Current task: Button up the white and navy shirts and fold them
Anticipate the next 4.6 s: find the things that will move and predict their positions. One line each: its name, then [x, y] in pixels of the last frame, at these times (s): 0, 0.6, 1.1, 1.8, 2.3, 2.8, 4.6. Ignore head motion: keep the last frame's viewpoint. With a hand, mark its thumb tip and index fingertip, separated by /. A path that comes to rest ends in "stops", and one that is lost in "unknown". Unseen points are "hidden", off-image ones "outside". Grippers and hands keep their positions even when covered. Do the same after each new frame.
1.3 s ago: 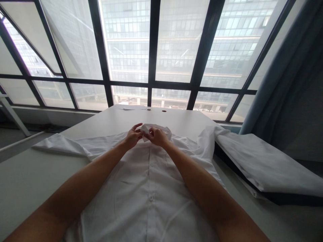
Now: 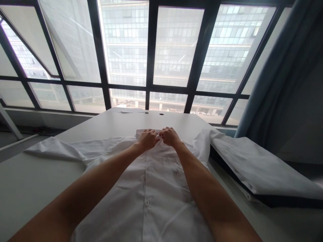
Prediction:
white button-up shirt: [146, 185] [145, 185] [146, 184] [145, 183] [149, 180] [146, 175] [148, 162]
left hand: [158, 138]/[157, 135] [152, 140]/[150, 141] [155, 140]/[151, 141] [139, 134]/[138, 129] [128, 145]/[128, 140] [128, 142]/[127, 137] unknown
right hand: [163, 137]/[159, 137] [165, 135]/[163, 135] [165, 134]/[163, 135] [167, 134]/[165, 127] [166, 146]/[164, 141] [160, 146]/[165, 143] [158, 157]/[162, 153]

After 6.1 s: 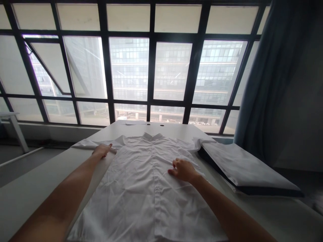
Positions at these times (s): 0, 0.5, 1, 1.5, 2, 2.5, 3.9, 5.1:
right hand: [169, 170]/[174, 168] [169, 169]/[174, 167] [171, 169]/[175, 168] [164, 153]/[163, 147] [164, 150]/[163, 148] [163, 152]/[160, 151] [181, 180]/[181, 180] [149, 177]/[146, 166]

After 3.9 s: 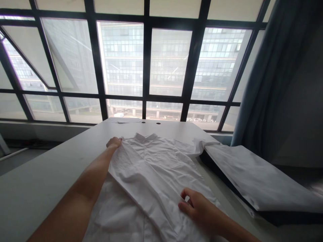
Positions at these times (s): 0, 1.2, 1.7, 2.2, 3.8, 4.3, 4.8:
white button-up shirt: [146, 180] [144, 185] [145, 180] [145, 187] [143, 181] [139, 197] [133, 204]
left hand: [121, 139]/[118, 142] [123, 155]/[118, 148] [127, 144]/[125, 140] [134, 157]/[131, 151] [131, 166]/[132, 157] [108, 157]/[118, 162] [80, 218]/[78, 215]
right hand: [180, 203]/[181, 202] [136, 203]/[134, 183] [136, 207]/[134, 184] [132, 218]/[131, 191] unknown

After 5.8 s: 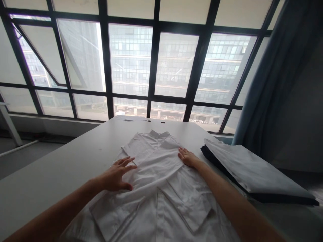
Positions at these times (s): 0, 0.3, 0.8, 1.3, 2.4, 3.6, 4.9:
white button-up shirt: [155, 177] [156, 185] [157, 180] [154, 180] [155, 176] [156, 178] [154, 175]
left hand: [133, 192]/[137, 171] [137, 198]/[138, 183] [157, 195]/[162, 174] [157, 196]/[161, 174] [135, 141]/[129, 142] [129, 141]/[126, 143] [143, 143]/[139, 139]
right hand: [178, 154]/[178, 150] [178, 160]/[178, 153] [163, 153]/[163, 147] [167, 141]/[171, 138] [169, 158]/[172, 152] [179, 155]/[183, 151] [169, 137]/[170, 135]

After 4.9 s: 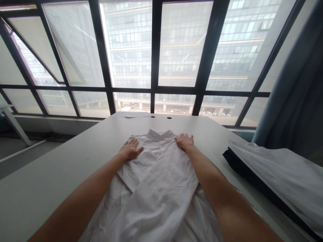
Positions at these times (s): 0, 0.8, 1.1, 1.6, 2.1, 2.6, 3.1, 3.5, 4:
white button-up shirt: [157, 188] [165, 206] [162, 178] [163, 180] [164, 182] [165, 180] [163, 192] [163, 197] [161, 186]
left hand: [143, 148]/[138, 141] [161, 197]/[160, 174] [161, 172]/[162, 161] [160, 225]/[169, 194] [152, 204]/[155, 189] [140, 189]/[143, 172] [135, 221]/[139, 187] [152, 211]/[154, 186] unknown
right hand: [176, 137]/[178, 133] [160, 217]/[158, 180] [163, 171]/[162, 159] [187, 151]/[192, 146] [201, 154]/[198, 148] [208, 145]/[202, 145] [205, 155]/[204, 155] [178, 155]/[180, 149] [184, 142]/[185, 138]

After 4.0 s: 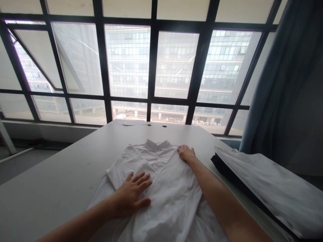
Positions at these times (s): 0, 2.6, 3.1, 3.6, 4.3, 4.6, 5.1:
white button-up shirt: [157, 192] [157, 193] [164, 202] [171, 201] [154, 203] [154, 206] [152, 208]

